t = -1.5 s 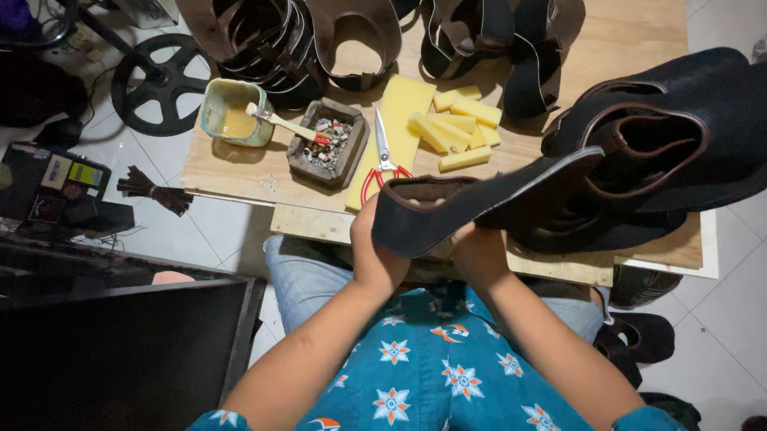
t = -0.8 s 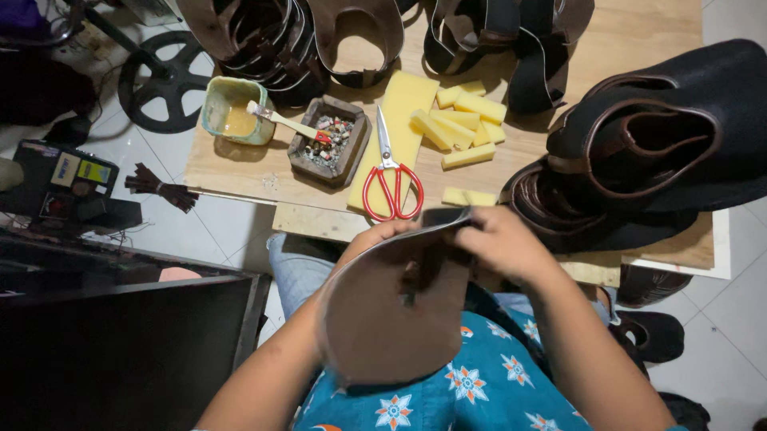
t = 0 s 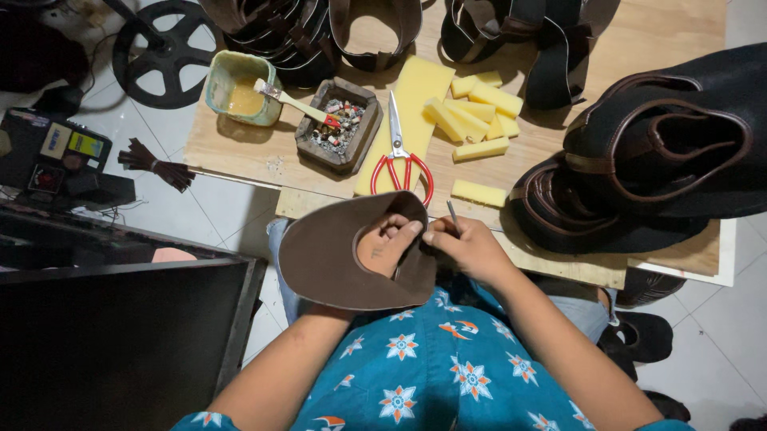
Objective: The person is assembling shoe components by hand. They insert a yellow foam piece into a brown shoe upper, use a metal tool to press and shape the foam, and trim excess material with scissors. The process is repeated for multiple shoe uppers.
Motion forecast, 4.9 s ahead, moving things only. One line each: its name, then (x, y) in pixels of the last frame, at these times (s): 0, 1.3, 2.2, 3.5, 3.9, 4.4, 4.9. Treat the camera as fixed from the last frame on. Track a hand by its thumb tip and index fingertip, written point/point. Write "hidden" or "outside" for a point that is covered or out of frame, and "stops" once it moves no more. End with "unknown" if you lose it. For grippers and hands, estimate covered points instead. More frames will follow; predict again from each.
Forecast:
thin metal rod tool: (453, 218) (488, 223) (474, 233) (499, 238) (504, 231) (510, 226) (500, 237)
left hand: (417, 228)/(418, 232) (407, 232)/(408, 240) (406, 233)/(406, 241) (410, 238)/(416, 230) (416, 253)/(425, 240) (421, 257)/(427, 237) (419, 257)/(431, 247)
right hand: (426, 238)/(428, 240) (479, 222)/(470, 221) (461, 230)/(455, 230) (471, 237)/(459, 235) (477, 235)/(470, 239) (481, 230)/(475, 237) (470, 246)/(460, 245)

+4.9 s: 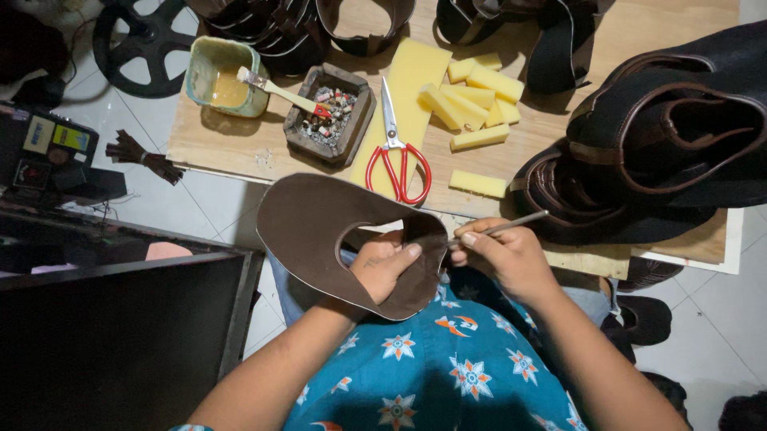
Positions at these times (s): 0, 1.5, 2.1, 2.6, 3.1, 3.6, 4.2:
black shoe upper with brown lining: (351, 245) (351, 250) (349, 251) (355, 249) (356, 252) (365, 242) (377, 257)
thin metal rod tool: (500, 227) (507, 242) (517, 228) (499, 221) (470, 215) (443, 210) (457, 203)
left hand: (417, 250)/(430, 239) (428, 260)/(442, 255) (419, 248)/(430, 255) (427, 254)/(439, 245) (423, 249)/(437, 233) (413, 240)/(424, 238) (424, 257)/(430, 249)
right hand: (469, 237)/(459, 237) (474, 246)/(465, 247) (484, 234)/(476, 235) (471, 237)/(466, 242) (474, 228)/(468, 216) (429, 244)/(424, 237) (438, 233)/(431, 233)

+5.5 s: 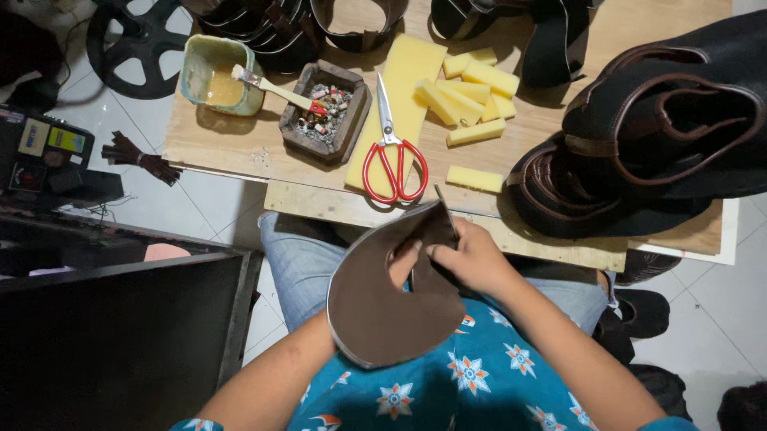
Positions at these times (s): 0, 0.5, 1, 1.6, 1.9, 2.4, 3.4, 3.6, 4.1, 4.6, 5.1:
black shoe upper with brown lining: (395, 285) (510, 77) (517, 147) (474, 132) (478, 138) (424, 128) (458, 177) (451, 178) (457, 184) (441, 183) (432, 204)
thin metal rod tool: (446, 211) hidden hidden hidden hidden hidden (531, 197) (512, 209) (514, 218) hidden hidden
left hand: (410, 259)/(420, 236) (441, 226)/(432, 178) (438, 191)/(437, 176) (420, 197)/(431, 172) (414, 201)/(419, 182) (391, 198)/(395, 192) (432, 244)/(420, 197) (440, 230)/(438, 222) (457, 251)/(450, 244) (441, 246)/(443, 240) (425, 234)/(441, 222)
right hand: (431, 250)/(424, 234) (476, 179)/(475, 166) (469, 184)/(463, 185) (450, 187)/(452, 173) (447, 192)/(448, 173) (441, 203)/(444, 196) (472, 239)/(461, 197) (465, 255)/(449, 215) (467, 263)/(458, 224) (442, 278)/(438, 253) (444, 288)/(434, 252)

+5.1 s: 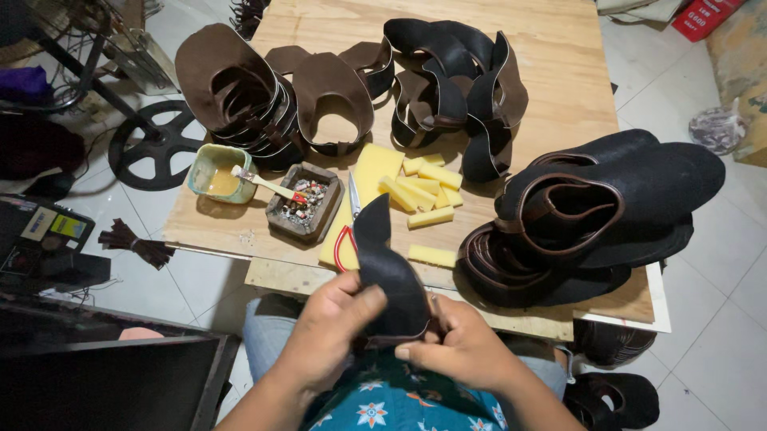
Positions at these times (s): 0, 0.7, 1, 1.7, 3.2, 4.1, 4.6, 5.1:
black shoe upper with brown lining: (389, 275) (414, 243) (416, 258) (421, 275) (388, 270) (186, 61) (224, 62) (224, 62)
thin metal rod tool: hidden (486, 296) (503, 279) (487, 286) (516, 270) (436, 282) stops
left hand: (381, 300)/(397, 290) (407, 336)/(394, 325) (400, 334)/(400, 325) (407, 341)/(398, 331) (279, 280)/(313, 287) (218, 114)/(217, 95) (277, 126)/(260, 96) (410, 280)/(412, 271)
right hand: (403, 355)/(395, 320) (434, 318)/(424, 309) (466, 291)/(447, 294) (442, 319)/(426, 305) (471, 273)/(462, 268) (423, 297)/(428, 291) (421, 298)/(426, 294) (424, 294)/(423, 300)

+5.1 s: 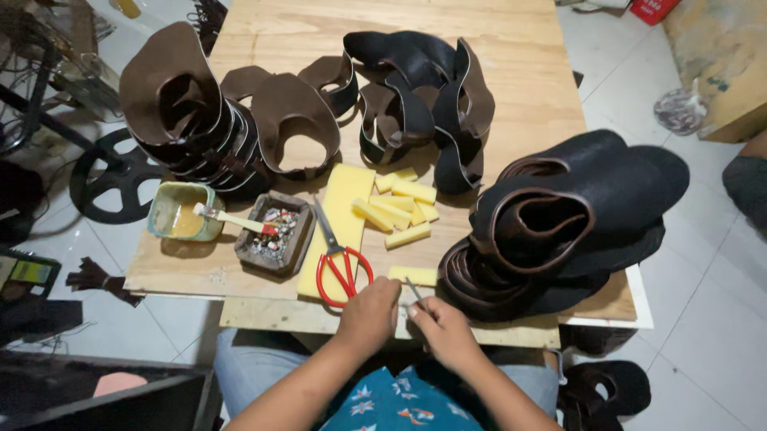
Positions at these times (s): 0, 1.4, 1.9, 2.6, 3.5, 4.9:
thin metal rod tool: (418, 297) (438, 23) (500, 26) (444, 328) (435, 368) hidden
black shoe upper with brown lining: (464, 93) (457, 82) (436, 12) (402, 280) (334, 324) (329, 262)
left hand: (395, 299)/(396, 289) (422, 329)/(416, 326) (415, 324)/(417, 308) (351, 335)/(347, 300) (339, 321)/(352, 299) (352, 346)/(334, 326)
right hand: (410, 312)/(409, 317) (437, 43)/(441, 36) (490, 31)/(491, 54) (441, 302)/(432, 297) (407, 370)/(400, 357) (402, 303)/(404, 296)

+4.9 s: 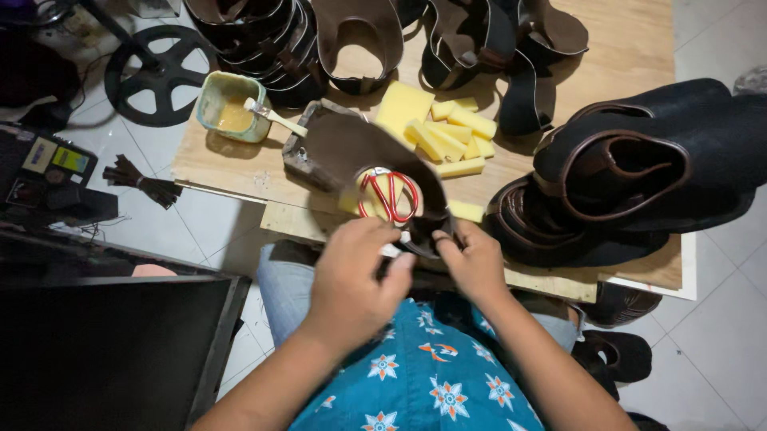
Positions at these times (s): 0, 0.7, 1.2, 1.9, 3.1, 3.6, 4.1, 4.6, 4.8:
black shoe upper with brown lining: (374, 182) (345, 241) (349, 238) (346, 235) (356, 233) (357, 234) stops
yellow foam strip: (460, 169) (460, 169) (450, 169) (409, 201) (411, 212) (409, 214) (408, 211) hidden hidden
left hand: (397, 262)/(382, 239) (379, 223)/(379, 221) (386, 215)/(377, 214) (398, 214)/(390, 211) (404, 219)/(399, 205) (413, 220)/(413, 242) (409, 212)/(397, 231) (412, 232)/(398, 248) (411, 232)/(399, 253)
right hand: (439, 237)/(441, 231) (401, 192)/(410, 188) (440, 175)/(443, 151) (409, 203)/(417, 182) (410, 218)/(428, 208) (414, 220)/(423, 215) (416, 207)/(431, 199) (409, 222)/(412, 203) (421, 222)/(419, 201)

